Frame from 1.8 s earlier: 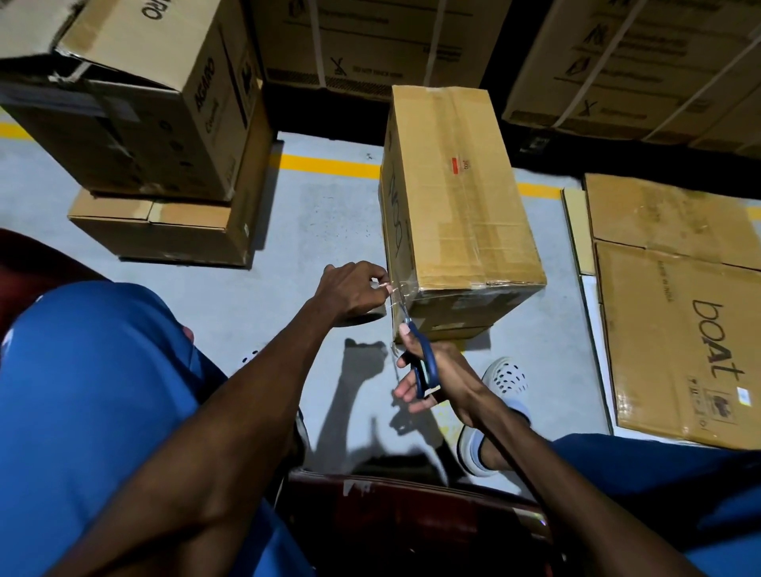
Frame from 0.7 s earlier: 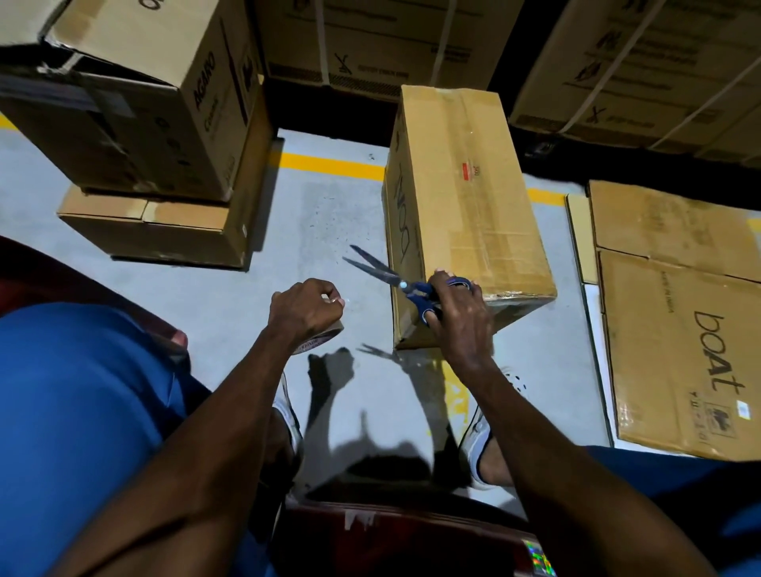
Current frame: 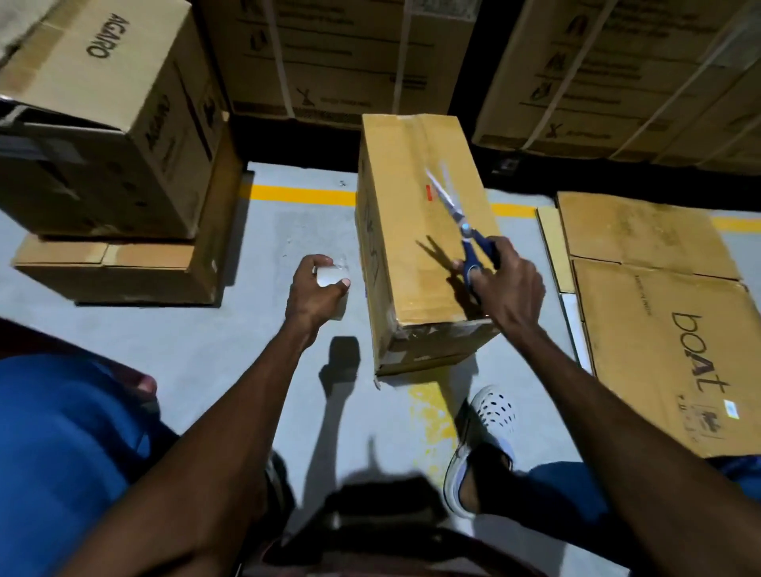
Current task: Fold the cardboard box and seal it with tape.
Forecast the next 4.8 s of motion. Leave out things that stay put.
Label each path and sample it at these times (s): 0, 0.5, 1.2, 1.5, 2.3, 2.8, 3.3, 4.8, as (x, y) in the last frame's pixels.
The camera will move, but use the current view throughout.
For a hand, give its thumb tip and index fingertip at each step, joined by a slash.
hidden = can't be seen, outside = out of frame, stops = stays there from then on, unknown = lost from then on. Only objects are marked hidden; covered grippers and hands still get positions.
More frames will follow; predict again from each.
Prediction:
narrow cardboard box: (426, 244) (427, 239) (379, 327) (390, 330) stops
blue-handled scissors: (464, 228) (506, 229) (471, 351) (468, 305) (392, 132) (398, 137) (455, 126) (479, 178)
clear tape roll: (332, 285) (348, 256) (272, 391) (281, 342) (350, 212) (345, 203) (306, 198) (282, 211)
left hand: (348, 280)/(332, 264) (380, 263)/(354, 235) (295, 401)/(281, 353) (286, 322)/(279, 307) (361, 192)/(374, 181) (361, 171)/(365, 155) (342, 162)/(320, 150) (324, 174)/(288, 196)
right hand: (466, 262)/(484, 248) (484, 252)/(504, 253) (448, 362)/(472, 383) (451, 322)/(477, 341) (368, 169)/(386, 157) (377, 177)/(392, 163) (411, 168)/(429, 157) (455, 204)/(454, 203)

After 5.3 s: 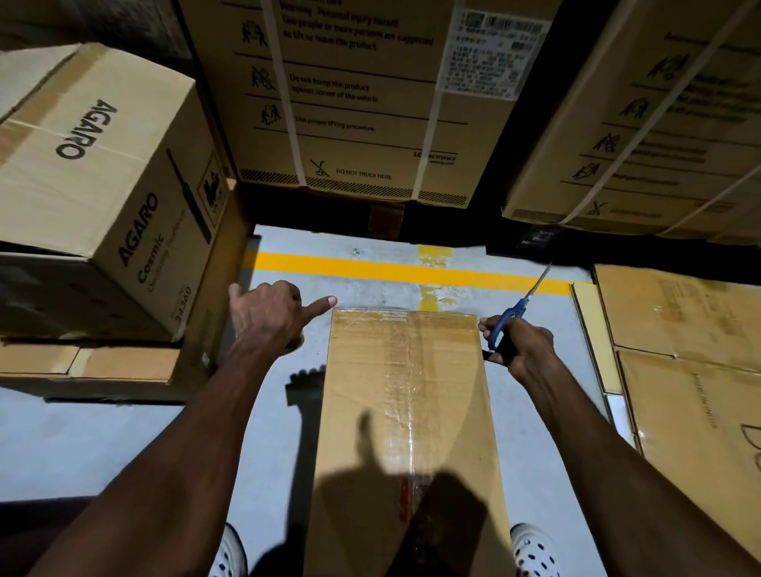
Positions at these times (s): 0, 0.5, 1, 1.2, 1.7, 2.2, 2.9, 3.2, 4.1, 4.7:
blue-handled scissors: (518, 309) (523, 288) (481, 290) (458, 268) (418, 286) (364, 277) (341, 346) (332, 403) (319, 373) (469, 287)
clear tape roll: (285, 339) (294, 346) (298, 347) (297, 347) (293, 348) (291, 354) (261, 358) (260, 355) (247, 347) (272, 292)
left hand: (334, 294)/(290, 317) (333, 300)/(297, 323) (335, 302)/(301, 321) (334, 302)/(298, 321) (333, 299)/(298, 325) (322, 299)/(318, 310) (300, 310)/(290, 321) (292, 307)/(290, 314) (275, 299)/(261, 310) (300, 302)/(267, 277)
right hand: (484, 330)/(481, 328) (481, 311)/(504, 309) (462, 311)/(473, 313) (443, 300)/(463, 294) (414, 309)/(433, 304) (353, 308)/(373, 302) (305, 355)/(321, 392) (303, 393)/(299, 454) (275, 386)/(296, 413) (451, 319)/(463, 305)

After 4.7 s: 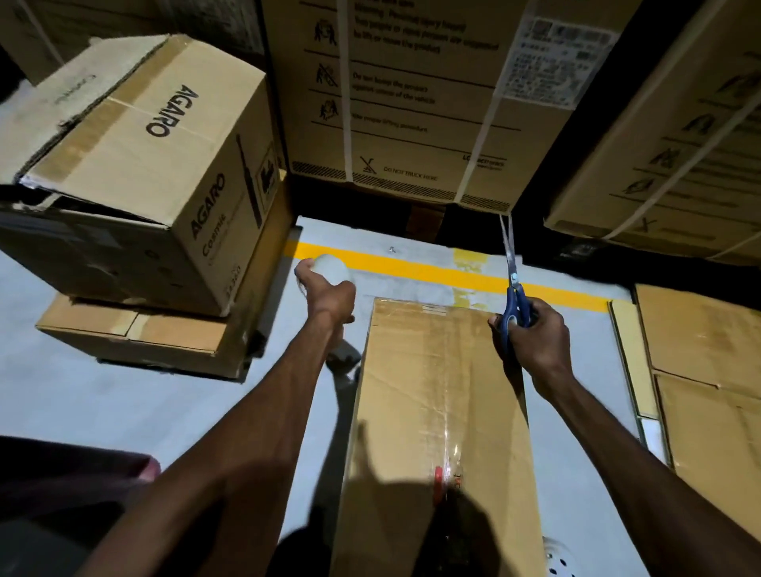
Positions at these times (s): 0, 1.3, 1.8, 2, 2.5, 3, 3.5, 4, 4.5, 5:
narrow cardboard box: (436, 440) (436, 440) (436, 440) (436, 440) (436, 440) (436, 440) (436, 440) (433, 529) (502, 393) (487, 384)
blue-handled scissors: (514, 289) (225, 483) outside outside outside outside outside hidden hidden hidden
clear tape roll: (326, 275) outside outside outside outside outside hidden hidden hidden hidden
left hand: (348, 288)/(319, 261) outside outside outside outside outside (370, 441)/(344, 398) (403, 451)/(369, 413) (255, 317)/(355, 301) (417, 404)/(405, 406)
right hand: (494, 318)/(507, 306) (169, 565)/(168, 492) outside outside outside outside (478, 476)/(488, 440) (520, 478)/(509, 493) outside/(648, 387) (603, 483)/(557, 430)

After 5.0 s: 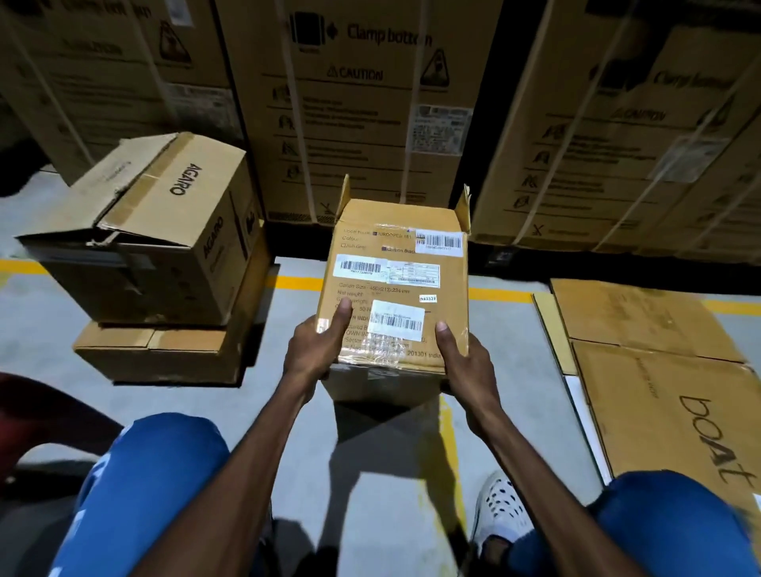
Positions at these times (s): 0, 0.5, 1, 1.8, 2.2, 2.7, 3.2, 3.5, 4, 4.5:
narrow cardboard box: (392, 297) (381, 346) (392, 357) (396, 346) (390, 350) (406, 356) (389, 352) (386, 356) (384, 373) (360, 335)
left hand: (348, 298)/(350, 320) (325, 401)/(336, 383) (349, 387)/(332, 386) (353, 315)/(336, 302) (338, 284)/(339, 278) (355, 273)/(364, 278) (380, 330)/(342, 302) (379, 336)/(357, 321) (367, 387)/(343, 376) (330, 353)/(319, 348)
right hand: (443, 321)/(439, 324) (424, 399)/(442, 377) (438, 440)/(440, 380) (403, 365)/(412, 341) (409, 279)/(439, 242) (408, 317)/(411, 298) (419, 287)/(414, 298) (399, 333)/(430, 315) (410, 381)/(425, 378) (398, 349)/(414, 349)

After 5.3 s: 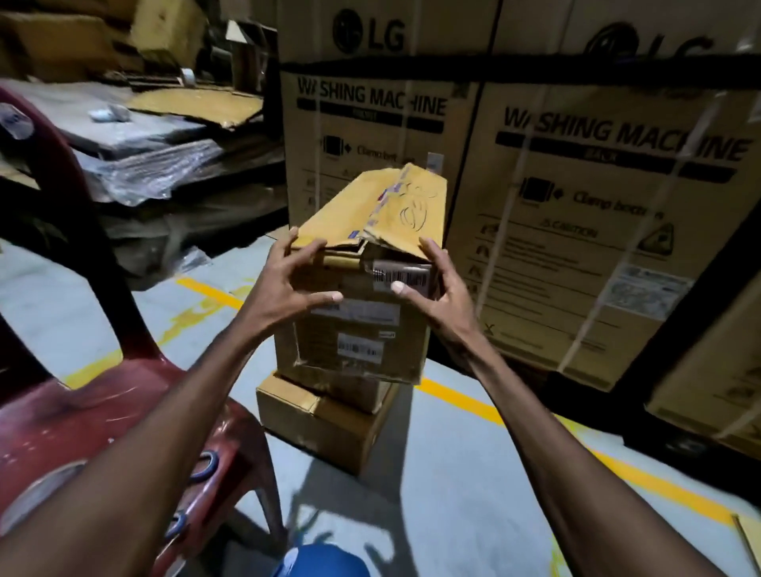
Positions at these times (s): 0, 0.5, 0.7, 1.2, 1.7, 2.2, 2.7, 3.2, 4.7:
narrow cardboard box: (363, 280) (351, 253) (346, 254) (384, 252) stops
wide boAt cardboard box: outside outside outside outside outside outside outside outside (631, 516)
left hand: (338, 299)/(326, 246) (314, 269)/(301, 208) (320, 287)/(298, 219) (582, 460)/(553, 402) outside outside outside outside outside
right hand: (397, 288)/(422, 238) (364, 264)/(381, 220) (355, 269)/(382, 225) (586, 468)/(619, 420) outside outside outside outside outside

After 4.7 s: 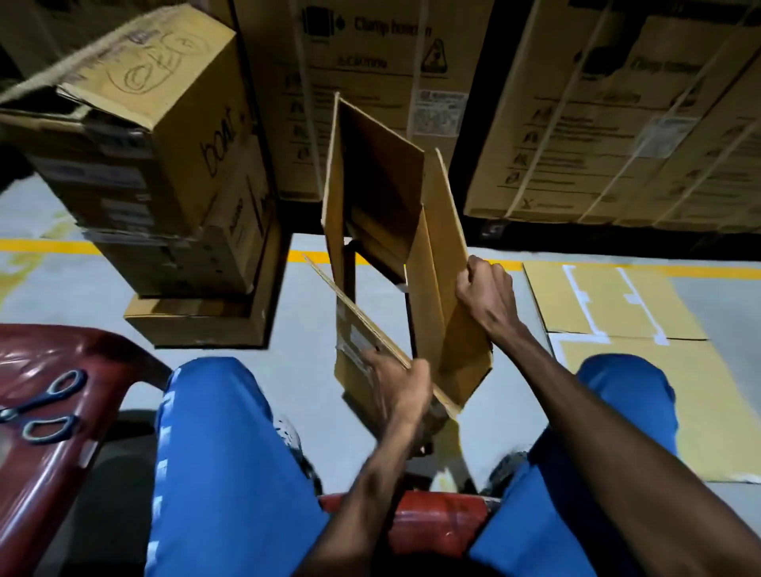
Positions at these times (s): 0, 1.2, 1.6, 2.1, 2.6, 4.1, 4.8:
wide boAt cardboard box: (398, 280) (393, 288) (411, 274) (411, 276) (403, 271) (406, 273) (423, 279)
left hand: (417, 366)/(380, 349) (286, 274)/(289, 279) (319, 265)/(315, 266) (316, 257)/(322, 263) (310, 237)/(318, 236) (326, 198)/(346, 188) (368, 222)/(368, 206)
right hand: (470, 275)/(472, 286) (477, 265)/(481, 238) (515, 245)/(521, 233) (494, 266)/(494, 261) (467, 300)/(498, 249) (420, 215)/(442, 211) (468, 205)/(486, 187)

